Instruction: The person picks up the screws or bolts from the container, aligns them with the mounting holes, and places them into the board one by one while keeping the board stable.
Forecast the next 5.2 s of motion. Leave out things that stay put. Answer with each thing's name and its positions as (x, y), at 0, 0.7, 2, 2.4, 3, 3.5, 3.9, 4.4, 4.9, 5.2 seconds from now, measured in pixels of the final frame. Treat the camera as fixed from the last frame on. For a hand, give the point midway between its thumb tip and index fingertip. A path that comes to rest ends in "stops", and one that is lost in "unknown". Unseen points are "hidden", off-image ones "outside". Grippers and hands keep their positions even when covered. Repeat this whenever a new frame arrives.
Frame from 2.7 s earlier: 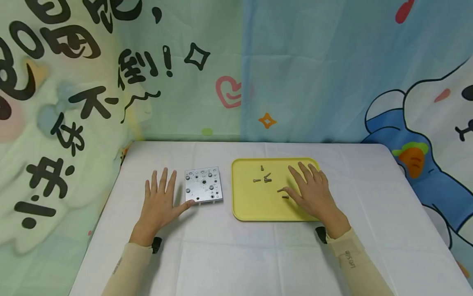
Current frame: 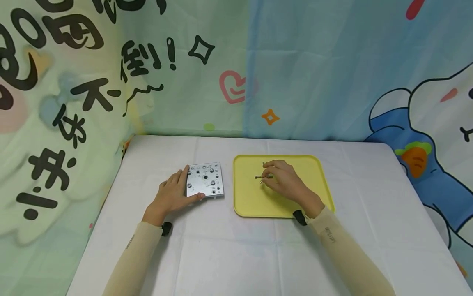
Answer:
small metal screw: (262, 182) (225, 184) (214, 188) stops
small metal screw: (287, 195) (287, 195) (287, 195) (287, 195) (287, 195) (287, 195) (284, 194) (266, 186) (240, 182) (226, 185)
right hand: (276, 178) (243, 181) (232, 185) (260, 178) (298, 188) (301, 193) (299, 191) (283, 183) (258, 179) (245, 180)

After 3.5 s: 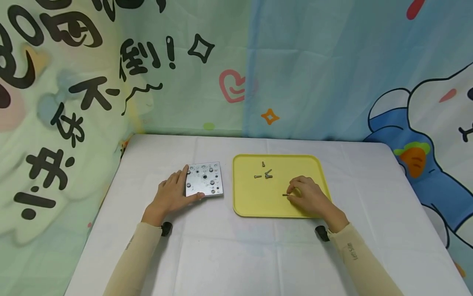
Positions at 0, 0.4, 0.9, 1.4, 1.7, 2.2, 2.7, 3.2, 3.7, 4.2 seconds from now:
small metal screw: (286, 195) (283, 194) (266, 186) (239, 182) (225, 184) (219, 186) (217, 184) hidden hidden hidden
right hand: (300, 193) (298, 191) (282, 183) (257, 179) (245, 180) (238, 182) (236, 182) (259, 173) (269, 176) (269, 175)

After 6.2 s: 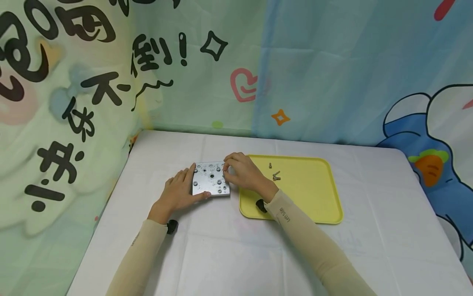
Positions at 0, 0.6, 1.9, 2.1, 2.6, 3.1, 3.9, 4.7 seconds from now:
small metal screw: (277, 179) hidden (275, 178) (273, 178) (260, 177) (237, 175) (212, 175) (212, 175)
right hand: (242, 171) (255, 168) (287, 178) (286, 178) (275, 176) (254, 171) (231, 172) (257, 169)

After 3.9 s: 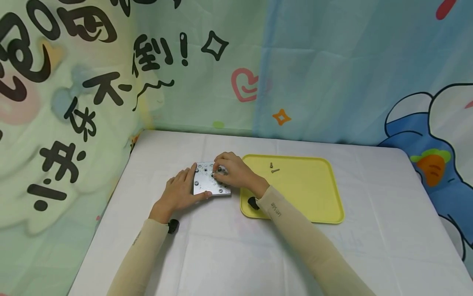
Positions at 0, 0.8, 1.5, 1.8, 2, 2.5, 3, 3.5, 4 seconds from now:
small metal screw: (275, 171) hidden hidden (275, 170) (274, 170) (274, 169) (268, 169) (246, 161) (226, 160)
right hand: (232, 172) (258, 169) (284, 171) (284, 171) (285, 171) (286, 169) (282, 167) (261, 162) (242, 159)

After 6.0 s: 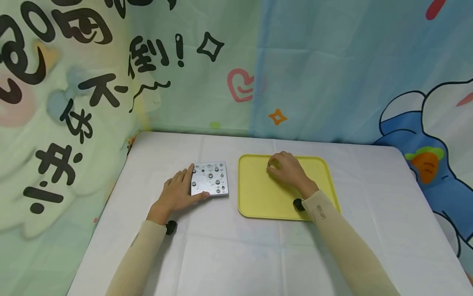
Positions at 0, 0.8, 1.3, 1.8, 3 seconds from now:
short metal screw: (269, 166) (267, 166) (266, 166) (255, 168) (204, 171)
right hand: (281, 165) (283, 167) (282, 166) (271, 165) (225, 165)

